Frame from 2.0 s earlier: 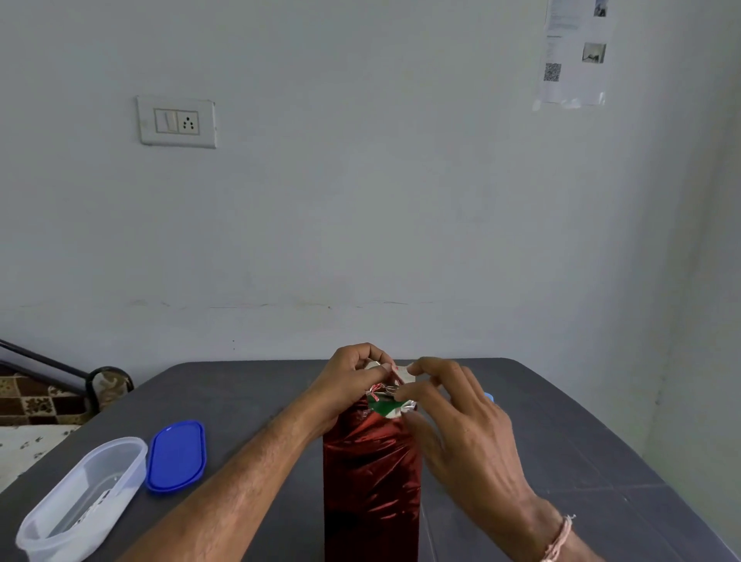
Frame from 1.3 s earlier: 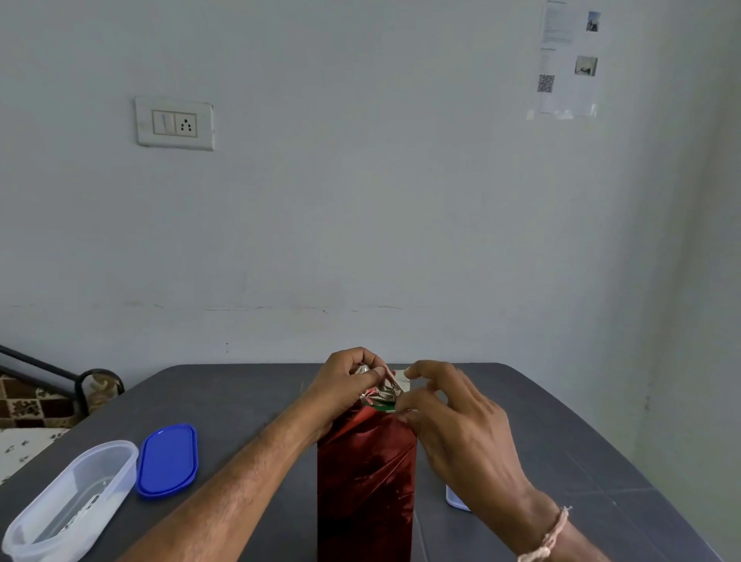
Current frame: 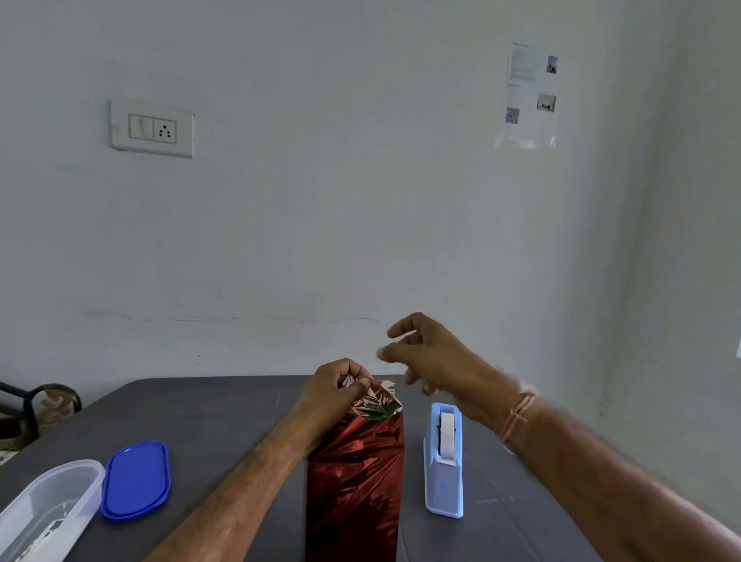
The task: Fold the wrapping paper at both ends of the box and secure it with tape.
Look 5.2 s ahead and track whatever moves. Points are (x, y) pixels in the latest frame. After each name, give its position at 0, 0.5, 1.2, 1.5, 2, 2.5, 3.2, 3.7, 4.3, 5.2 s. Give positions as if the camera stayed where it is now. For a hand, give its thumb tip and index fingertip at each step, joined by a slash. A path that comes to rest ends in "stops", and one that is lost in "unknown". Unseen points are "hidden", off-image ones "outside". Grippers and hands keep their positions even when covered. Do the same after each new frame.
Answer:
box wrapped in red foil paper: (354, 481) (355, 479) (357, 478) (357, 479) (353, 481) (355, 485) (353, 498) stops
left hand: (369, 382)/(372, 383) (370, 382)/(371, 383) (369, 383)/(372, 386) (366, 381)/(370, 384) (366, 380)/(370, 383) (354, 384)/(339, 360) (359, 427)/(355, 427) (383, 391)/(372, 406) (371, 393)/(360, 388) (358, 432)/(358, 431)
right hand: (380, 353)/(388, 338) (385, 366)/(381, 339) (397, 374)/(389, 373) (392, 397)/(389, 391) (408, 404)/(402, 384) (369, 481)/(390, 410) (369, 481)/(366, 440) (370, 483)/(356, 458) (362, 487)/(347, 473) (365, 489)/(362, 489)

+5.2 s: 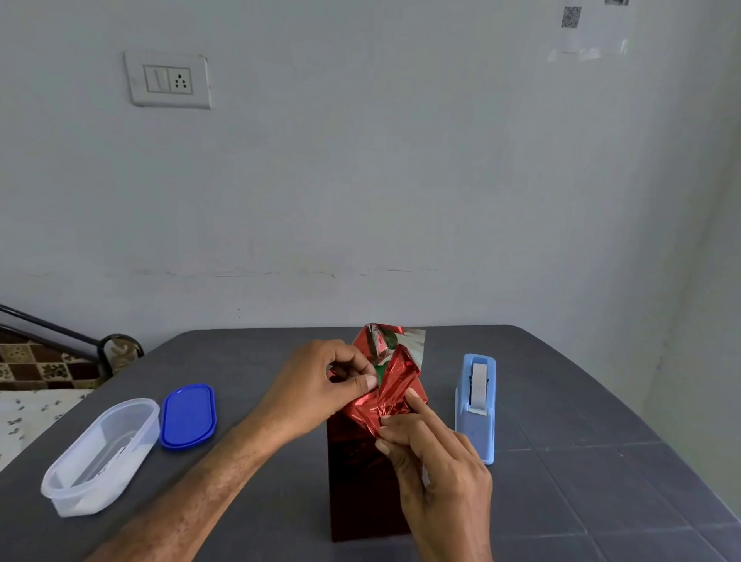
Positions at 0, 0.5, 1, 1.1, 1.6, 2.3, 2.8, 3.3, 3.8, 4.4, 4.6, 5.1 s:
left hand: (376, 380)/(376, 380) (387, 369)/(371, 375) (394, 359)/(376, 375) (394, 363)/(377, 373) (392, 363)/(369, 343) (390, 365)/(358, 349) (395, 363)/(373, 349) (390, 358)/(383, 356) (408, 405)/(388, 358) (408, 421)/(382, 354) stops
right hand: (380, 435)/(379, 435) (370, 433)/(381, 446) (370, 451)/(374, 451) (368, 452)/(374, 449) (388, 437)/(385, 446) (389, 441)/(384, 451) (372, 461)/(379, 463) (378, 449)/(380, 458) (381, 448)/(379, 457) (427, 439)/(428, 407) (489, 404)/(497, 388) (478, 397)/(484, 412)

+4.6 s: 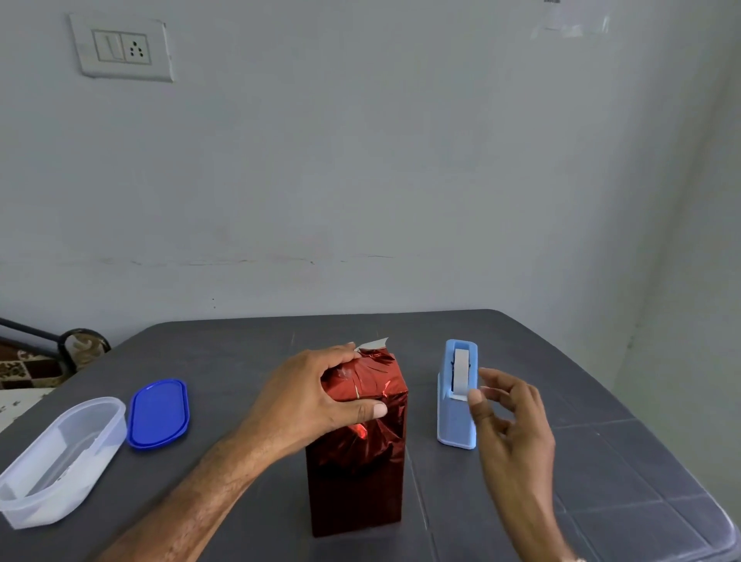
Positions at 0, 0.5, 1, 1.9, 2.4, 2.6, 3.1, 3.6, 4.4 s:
light blue tape dispenser: (457, 393) (457, 393) (445, 394) (456, 398) (445, 403) (450, 405) (454, 409) (430, 409) (430, 409)
piece of clear tape: hidden hidden hidden hidden hidden hidden hidden (476, 407) (434, 378)
right hand: (472, 392)/(480, 376) (461, 383)/(467, 398) (447, 400)/(463, 396) (481, 389)/(481, 396) (473, 392)/(471, 398) (472, 396)/(472, 400) (474, 408)/(471, 410) (475, 413)/(473, 425) (419, 348)/(416, 366)

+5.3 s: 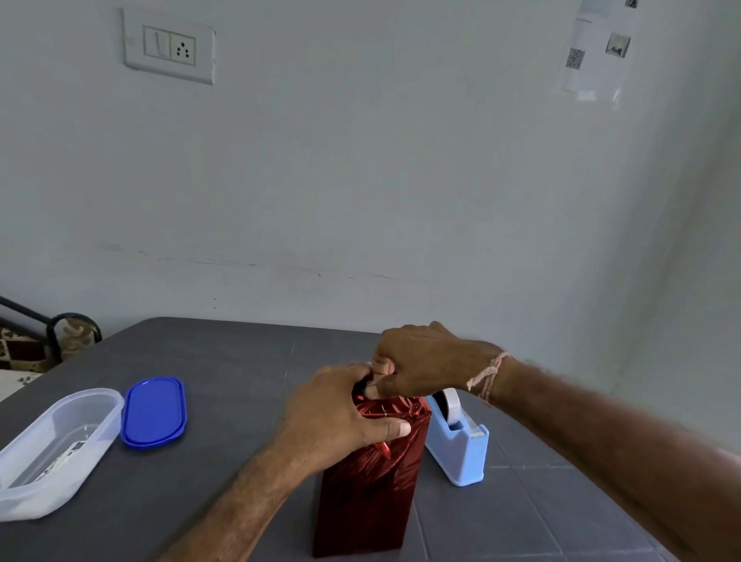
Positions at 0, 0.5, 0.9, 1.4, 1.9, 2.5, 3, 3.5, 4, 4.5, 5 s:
box wrapped in red foil paper: (370, 466) (373, 467) (375, 460) (383, 459) (386, 462) (389, 463) (389, 460) (385, 458) (379, 454) stops
left hand: (411, 422)/(386, 365) (411, 427)/(384, 371) (412, 428)/(390, 374) (380, 399)/(369, 340) (373, 411)/(366, 399) (422, 387)/(411, 372) (405, 363)/(404, 346) (361, 399)/(346, 395) (351, 400)/(337, 380) (383, 375)/(352, 360) (378, 375)/(358, 390)
right hand: (361, 387)/(383, 378) (364, 391)/(403, 368) (370, 377)/(388, 351) (425, 390)/(418, 374) (404, 404)/(402, 389) (398, 399)/(401, 388) (402, 391)/(407, 389) (404, 381)/(408, 394) (390, 384)/(395, 385) (386, 378)/(392, 372) (390, 377)/(398, 368)

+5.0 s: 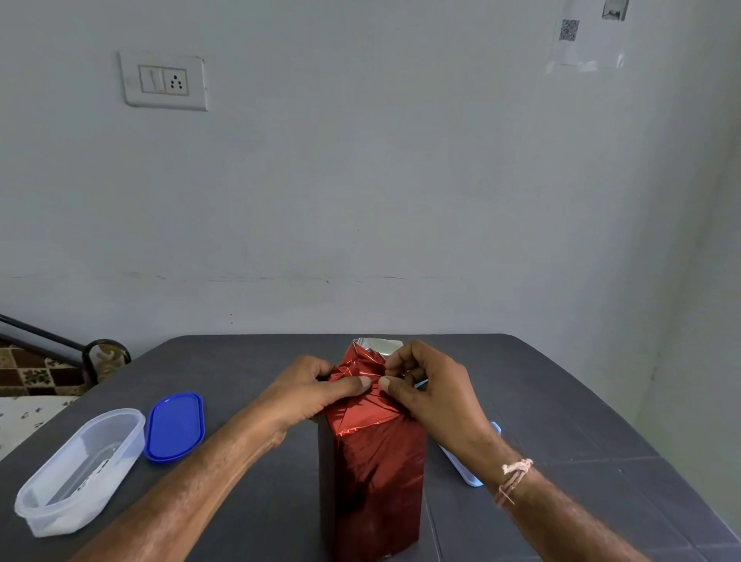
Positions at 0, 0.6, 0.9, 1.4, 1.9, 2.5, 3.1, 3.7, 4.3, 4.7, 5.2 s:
piece of clear tape: hidden hidden hidden hidden hidden hidden hidden (489, 443) (485, 428) (481, 416) (385, 387)
left hand: (371, 379)/(355, 395) (379, 377)/(372, 382) stops
right hand: (383, 381)/(390, 371) (387, 377)/(391, 365) (434, 364)/(434, 358) (485, 410)/(494, 430) (478, 422)/(484, 427) (487, 434)/(485, 439) (492, 446)/(486, 457) (491, 447)/(485, 458) (488, 470)/(490, 472) (483, 418)/(479, 436) (379, 373)/(401, 375)

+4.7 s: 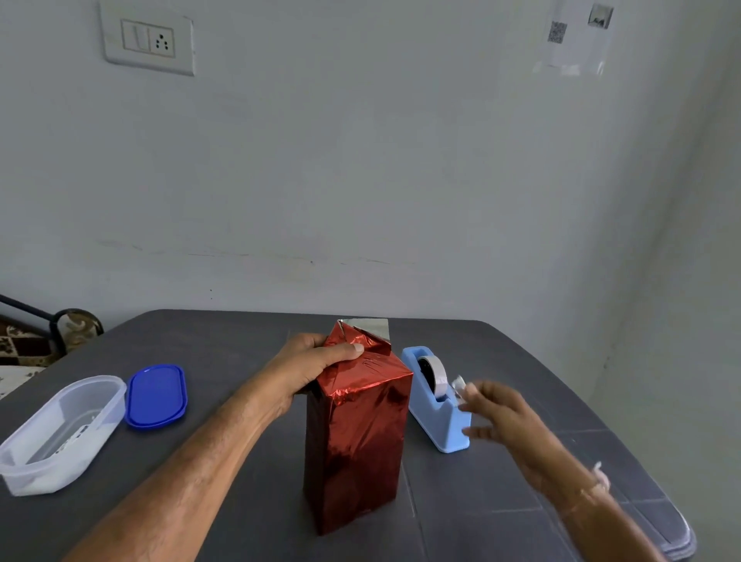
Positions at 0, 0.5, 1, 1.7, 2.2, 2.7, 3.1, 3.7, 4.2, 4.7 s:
piece of clear tape: (459, 386) (373, 356) hidden hidden (369, 360) (369, 360) (369, 360) (369, 360) (369, 360) hidden
piece of clear tape: hidden hidden hidden hidden hidden hidden hidden (463, 411) (458, 428) (393, 338)
right hand: (461, 387)/(456, 404) (369, 342)/(388, 346) (362, 359)/(393, 335) (371, 358)/(389, 340) (455, 388)/(458, 405) (456, 387)/(454, 394) (459, 402)/(459, 411) (464, 417)/(455, 430) (457, 432)/(453, 438) (394, 333)/(404, 364)

